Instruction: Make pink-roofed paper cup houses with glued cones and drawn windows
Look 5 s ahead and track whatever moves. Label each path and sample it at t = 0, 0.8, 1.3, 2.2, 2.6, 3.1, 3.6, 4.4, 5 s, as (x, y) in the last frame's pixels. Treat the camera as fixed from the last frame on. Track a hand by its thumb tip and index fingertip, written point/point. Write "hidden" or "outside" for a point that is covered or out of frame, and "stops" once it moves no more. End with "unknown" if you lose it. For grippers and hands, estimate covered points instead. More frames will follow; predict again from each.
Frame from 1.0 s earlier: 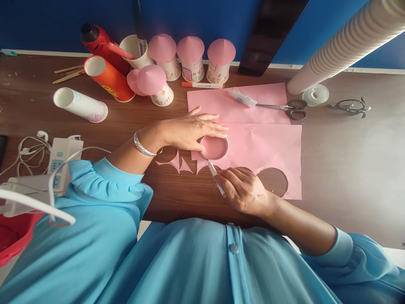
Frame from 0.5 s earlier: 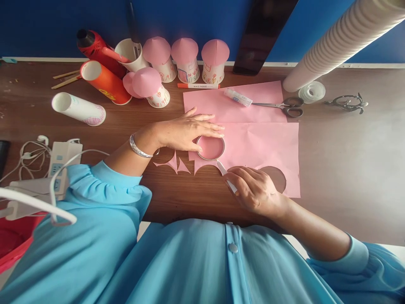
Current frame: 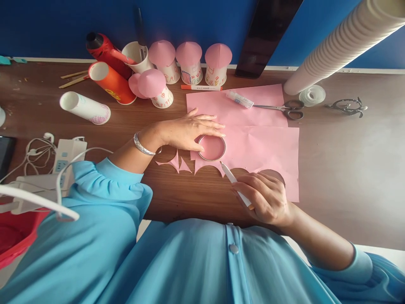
white marker pen: (236, 185) (183, 170) (183, 149) (187, 146) (188, 148) (188, 155) (190, 164) (179, 138) (175, 123)
left hand: (203, 146)/(225, 137) (189, 165)/(192, 172) (181, 150)/(185, 147) (182, 150)/(189, 145) (182, 150)/(187, 149) (184, 158)/(187, 158) (185, 165)/(190, 164) (177, 138)/(182, 135) (181, 125)/(182, 126)
right hand: (242, 191)/(233, 188) (215, 184)/(200, 181) (212, 162)/(213, 134) (211, 157)/(209, 134) (212, 156)/(209, 134) (213, 156)/(210, 134) (212, 156)/(210, 134) (212, 159)/(210, 131) (214, 155)/(208, 136)

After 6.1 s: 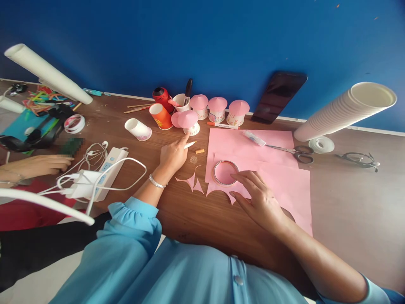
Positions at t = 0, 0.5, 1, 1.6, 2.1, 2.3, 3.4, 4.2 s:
white marker pen: (188, 145) (233, 188) (246, 184) (246, 185) (244, 168) (242, 169) (256, 140) (264, 132)
orange marker cap: (200, 151) (200, 151) (199, 150) (197, 147) (223, 158) (221, 157) (241, 134) (249, 126)
left hand: (184, 147)/(189, 133) (241, 197)/(252, 180) (196, 150)/(196, 149) (196, 149)/(193, 135) (221, 161)/(220, 158) (221, 160)/(221, 157) (214, 152)/(213, 136) (203, 155)/(206, 148)
right hand: (234, 189)/(229, 177) (231, 196)/(227, 196) (241, 192)/(238, 199) (240, 193)/(240, 201) (254, 175)/(243, 165) (254, 176)/(243, 166) (263, 144)/(255, 142) (266, 159)/(258, 152)

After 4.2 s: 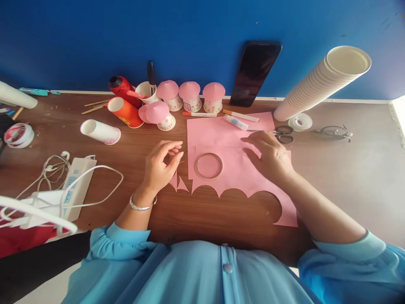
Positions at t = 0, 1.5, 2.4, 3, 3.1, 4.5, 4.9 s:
thin tape roll with red core: (208, 165) (208, 165) (197, 159) (179, 146) (178, 146) stops
black-handled scissors: (275, 133) (275, 133) (275, 133) (275, 133) (275, 133) (276, 131) (294, 142)
left hand: (180, 152)/(182, 144) (169, 150)/(171, 143) (198, 168)/(199, 145) (183, 154)/(177, 135) (182, 154)/(176, 136) (196, 154)/(204, 145) (201, 159)/(199, 159)
right hand: (247, 147)/(239, 140) (241, 167)/(237, 157) (243, 175)/(237, 162) (256, 169)/(251, 162) (256, 170)/(251, 163) (284, 136)/(285, 137) (296, 151)/(295, 148)

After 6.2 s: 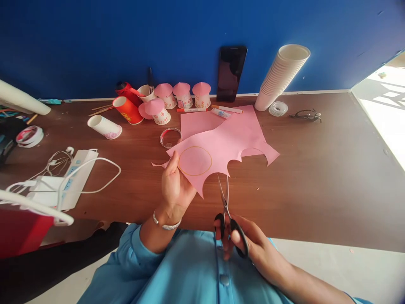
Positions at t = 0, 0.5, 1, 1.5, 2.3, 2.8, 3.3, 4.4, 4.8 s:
pink paper sheet with scalloped cutouts: (223, 143) (231, 154) (231, 155) (229, 153) stops
black-handled scissors: (226, 209) (232, 199) (232, 200) (234, 197) (232, 197) stops
left hand: (177, 149)/(184, 138) (202, 169)/(217, 172) (218, 185)/(222, 196) (227, 197)/(230, 197) (226, 195)/(227, 204) (225, 196)/(226, 206) (220, 198)/(221, 197) (221, 192)/(221, 191) (223, 193)/(222, 189)
right hand: (230, 230)/(217, 234) (232, 211)/(219, 225) (236, 216)/(224, 227) (235, 213)/(225, 227) (233, 213)/(222, 229) (232, 211)/(220, 229) (231, 213)/(223, 232) stops

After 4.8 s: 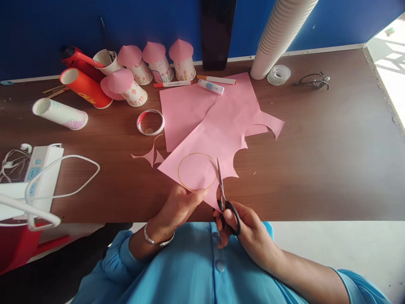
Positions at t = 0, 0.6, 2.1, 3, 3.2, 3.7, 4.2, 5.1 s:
pink paper sheet with scalloped cutouts: (218, 135) (221, 135) (224, 139) (226, 140) (225, 140) (228, 152) (240, 167) (240, 163)
left hand: (214, 185)/(214, 179) (213, 182)/(216, 175) (203, 178)/(206, 154) (205, 162)/(205, 161) (206, 165)/(204, 157) (203, 175)/(205, 152) (209, 175)/(214, 160) (214, 175)/(219, 164)
right hand: (223, 207)/(220, 225) (224, 207)/(220, 225) (223, 206)/(219, 221) (223, 207)/(221, 222) (223, 205)/(220, 219) (224, 203)/(221, 217) (235, 212)/(219, 225) (230, 206)/(224, 221)

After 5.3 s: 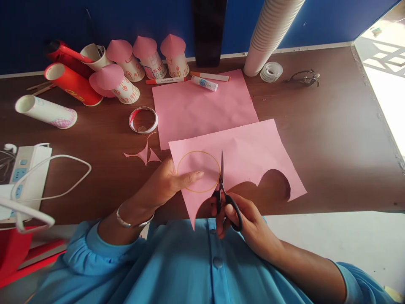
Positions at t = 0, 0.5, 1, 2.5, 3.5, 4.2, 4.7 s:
pink paper sheet with scalloped cutouts: (233, 156) (231, 156) (230, 155) (229, 156) (230, 159) (232, 159) (235, 164)

